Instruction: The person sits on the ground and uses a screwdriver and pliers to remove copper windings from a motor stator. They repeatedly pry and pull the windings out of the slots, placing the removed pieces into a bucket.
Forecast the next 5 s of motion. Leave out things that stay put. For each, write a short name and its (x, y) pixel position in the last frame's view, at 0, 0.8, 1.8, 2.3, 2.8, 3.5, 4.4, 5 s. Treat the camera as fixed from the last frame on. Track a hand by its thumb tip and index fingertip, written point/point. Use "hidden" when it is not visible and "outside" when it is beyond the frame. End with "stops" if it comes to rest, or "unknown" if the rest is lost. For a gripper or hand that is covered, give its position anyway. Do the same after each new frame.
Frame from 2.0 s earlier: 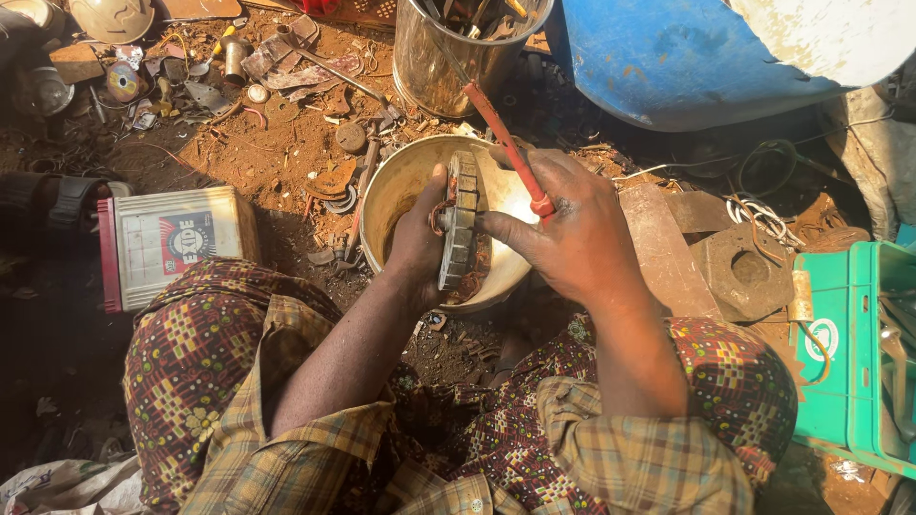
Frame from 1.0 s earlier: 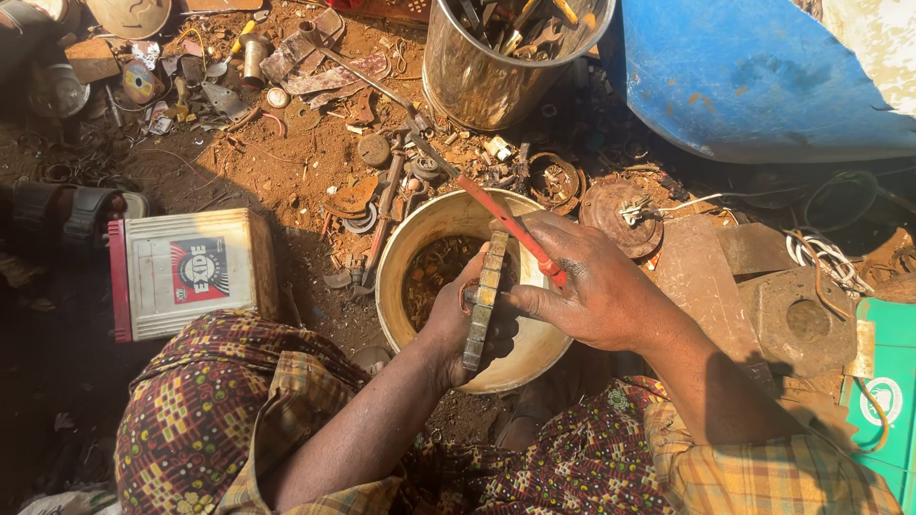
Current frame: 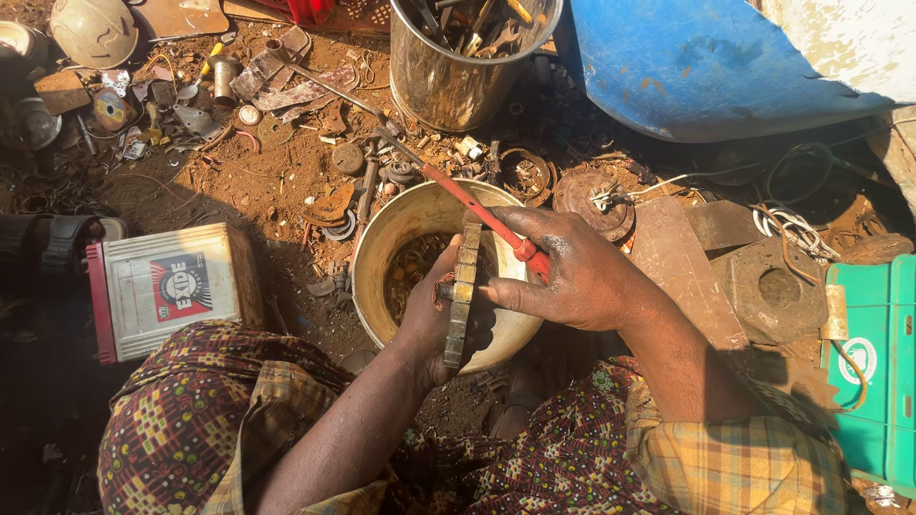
round slotted metal motor stator: (462, 290) (466, 288) (444, 242) (460, 258) (451, 238) (458, 237) (460, 223) (464, 228)
red-handled screwdriver: (461, 196) (462, 198) (659, 107) (475, 202) (470, 197) (472, 194) (475, 174) (475, 181)
left hand: (454, 244)/(480, 276) (439, 246)/(484, 259) (385, 198)/(412, 214) (448, 225)/(429, 233) (469, 226)/(442, 218) (470, 219)/(447, 220) (469, 202)/(448, 204) (475, 215)/(450, 223)
right hand: (485, 296)/(476, 221) (492, 290)/(476, 217) (561, 189)/(566, 205) (490, 250)/(519, 257) (478, 250)/(510, 257) (475, 241)/(491, 240) (485, 219)/(498, 225) (489, 231)/(498, 238)

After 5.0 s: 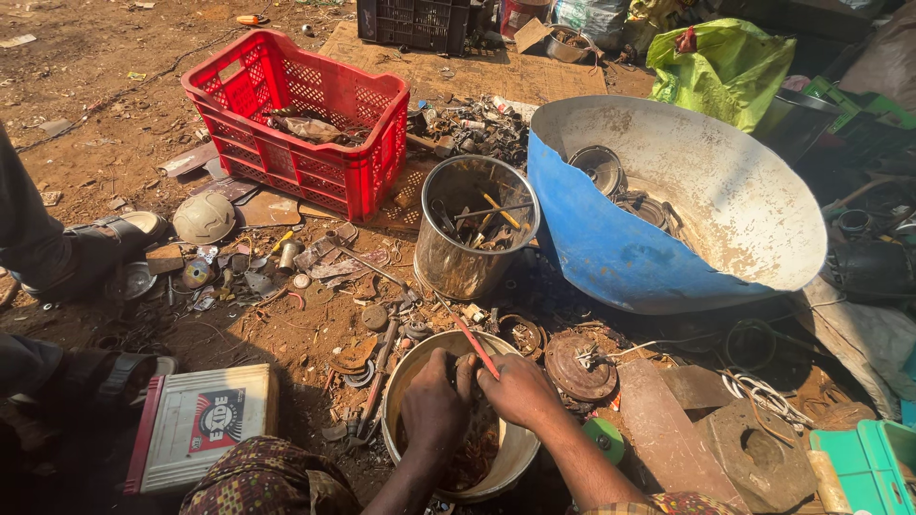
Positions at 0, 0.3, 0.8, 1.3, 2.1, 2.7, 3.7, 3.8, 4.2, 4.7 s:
round slotted metal motor stator: (464, 372) (464, 374) (467, 394) (462, 379) (461, 375) (465, 381) (468, 379) (464, 376) (460, 366) (459, 390)
red-handled screwdriver: (471, 338) (477, 337) (480, 339) (468, 337) (458, 341) (447, 360) (491, 323) (475, 336) (475, 336) (536, 300)
left hand: (472, 360)/(453, 367) (473, 357)/(450, 367) (473, 361)/(464, 362) (469, 359)/(452, 352) (469, 359)/(456, 350) (476, 354)/(457, 349) (454, 338)/(433, 346) (456, 339)/(436, 359) (463, 341)/(440, 350) (450, 345)/(435, 349)
right hand: (482, 374)/(489, 382) (478, 371)/(486, 384) (479, 376)/(489, 377) (476, 365)/(481, 369) (475, 373)/(487, 376) (483, 382)/(492, 373) (486, 354)/(488, 367) (484, 361)/(491, 367) (484, 365)/(491, 373) (538, 342)/(541, 338)

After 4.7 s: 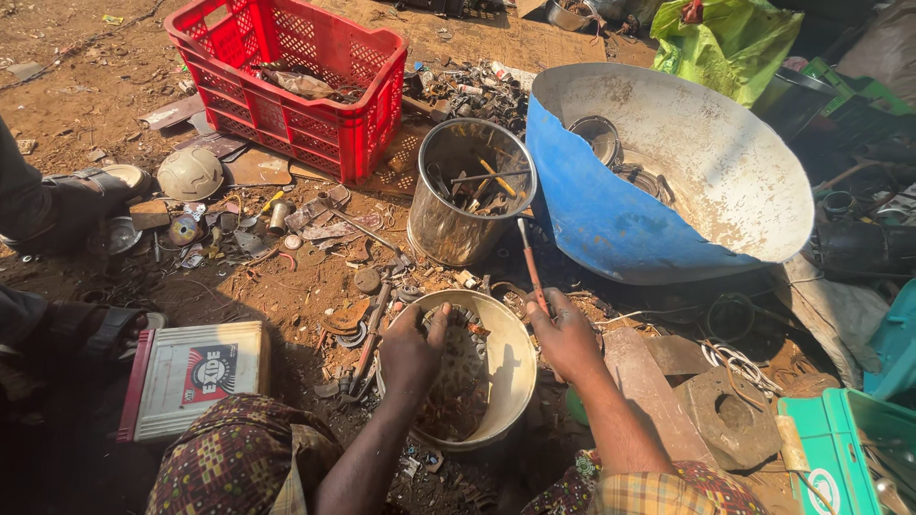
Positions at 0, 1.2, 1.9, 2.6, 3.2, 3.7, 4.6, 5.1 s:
red-handled screwdriver: (532, 269) (551, 393) hidden hidden hidden hidden (541, 388) (541, 388)
blue-handled pliers: hidden hidden (587, 346) (544, 380) (526, 409) (513, 408) (565, 378) (476, 460)
left hand: (446, 308)/(430, 312) (459, 328)/(440, 338) (468, 326)/(449, 333) (477, 328)/(452, 338) (480, 330)/(452, 344) (467, 327)/(446, 327) (421, 288)/(413, 307) (430, 287)/(416, 296)
right hand: (533, 310)/(535, 307) (494, 438)/(499, 440) (595, 376)/(582, 377) (580, 416)/(573, 390) (541, 444)/(529, 399) (546, 472)/(540, 416) (554, 390)/(549, 379) (540, 374)/(538, 365)

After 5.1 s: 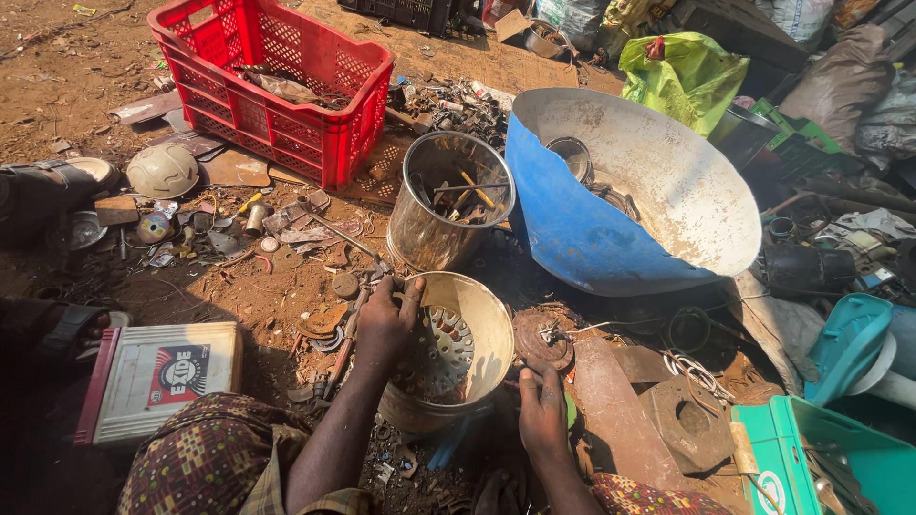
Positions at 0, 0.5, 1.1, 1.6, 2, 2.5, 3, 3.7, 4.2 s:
round slotted metal motor stator: (435, 348) (456, 347) (435, 310) (436, 321) (434, 322) (432, 316) (440, 321) (442, 312) (445, 326)
red-handled screwdriver: (522, 386) (522, 386) (522, 386) (537, 358) (549, 336) (564, 309) (530, 372) (499, 375) (503, 385)
left hand: (419, 282)/(405, 291) (442, 276)/(443, 290) (410, 288)/(407, 285) (422, 295)/(418, 296) (424, 296)/(411, 293) (422, 288)/(414, 287) (432, 291)/(423, 287) (435, 290)/(408, 285) (441, 298)/(432, 291)
right hand: (522, 372)/(519, 365) (496, 328)/(481, 323) (557, 296)/(551, 287) (509, 422)/(519, 417) (502, 417)/(512, 413) (605, 331)/(601, 337) (565, 398)/(563, 379) (526, 420)/(514, 420) (525, 407)/(515, 403)

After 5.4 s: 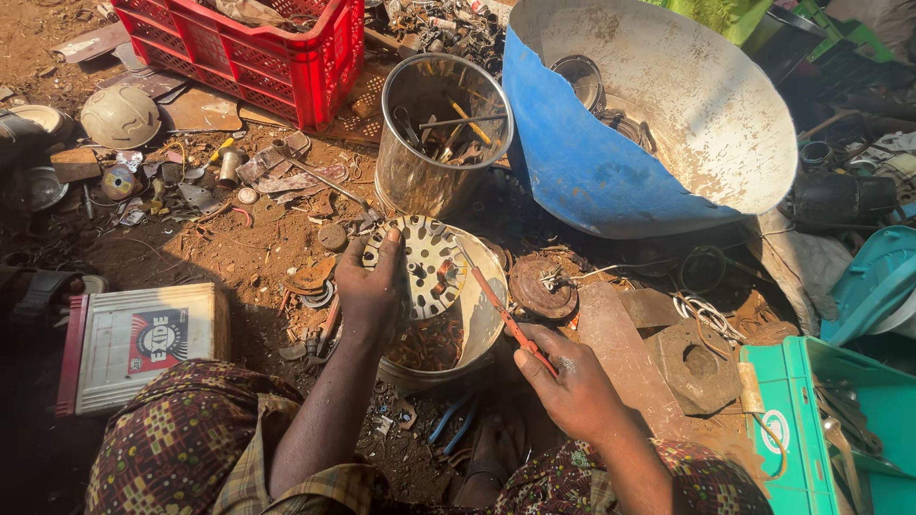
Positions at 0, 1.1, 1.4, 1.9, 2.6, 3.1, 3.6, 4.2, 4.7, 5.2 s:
round slotted metal motor stator: (415, 266) (460, 283) (449, 282) (439, 276) (450, 285) (451, 282) (435, 265) stops
red-handled screwdriver: (501, 309) (506, 242) (493, 284) (570, 246) (508, 276) (508, 276) hidden hidden hidden hidden
blue-handled pliers: (455, 419) (455, 419) (455, 419) (455, 419) (455, 419) (455, 419) (455, 419) (442, 416) (440, 421) (496, 395)
left hand: (393, 235)/(395, 236) (450, 257)/(435, 251) (442, 252)/(425, 250) (415, 241)/(414, 245) (417, 248)/(441, 252) (415, 248)/(441, 248) (428, 255)/(406, 252) (420, 264)/(406, 255) (426, 269)/(416, 265) (428, 262)/(415, 259)
right hand: (520, 354)/(517, 329) (481, 297)/(491, 303) (473, 313)/(488, 322) (534, 292)/(531, 294) (471, 325)/(472, 302) (473, 319)/(475, 296) (538, 346)/(541, 324) (452, 402)/(457, 383) (443, 399)/(450, 393) (495, 381)/(489, 381)

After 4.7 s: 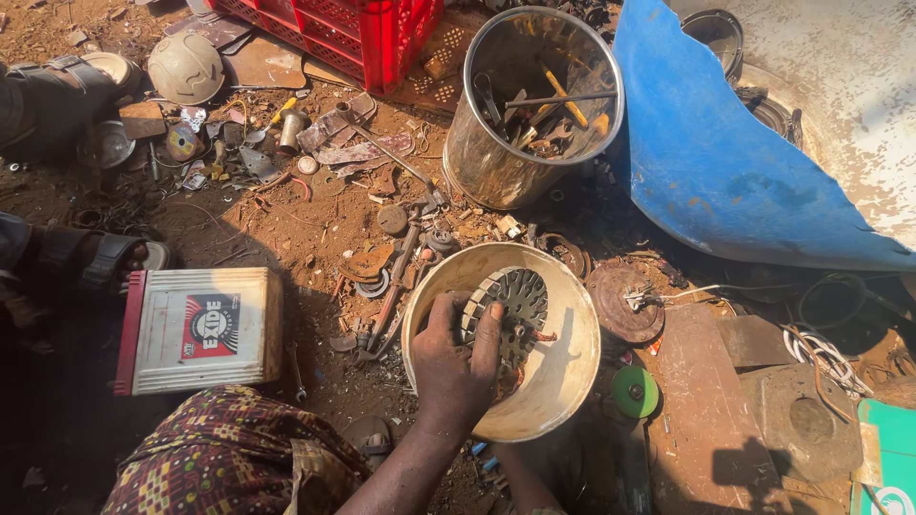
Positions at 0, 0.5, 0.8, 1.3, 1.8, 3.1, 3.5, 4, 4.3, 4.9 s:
round slotted metal motor stator: (504, 316) (501, 314) (507, 310) (521, 323) (527, 337) (529, 333) (522, 329) (531, 342) (531, 339) (543, 343)
blue-handled pliers: (487, 455) (550, 475) (614, 495) hidden outside hidden hidden outside outside hidden
left hand: (494, 311)/(480, 302) (497, 304)/(479, 295) (502, 299)/(481, 289) (515, 313)/(496, 304) (523, 322)/(507, 312) (528, 317)/(510, 302) (526, 315)/(510, 303) (538, 319)/(504, 305) (535, 311)/(502, 299) (543, 315)/(512, 288)
right hand: (488, 412)/(496, 402) (550, 402)/(541, 398) (617, 401)/(606, 392) (708, 482)/(658, 424) (663, 477)/(636, 438) (623, 513)/(631, 392) (601, 503)/(615, 390) outside/(576, 433) outside/(579, 436) outside/(517, 470)

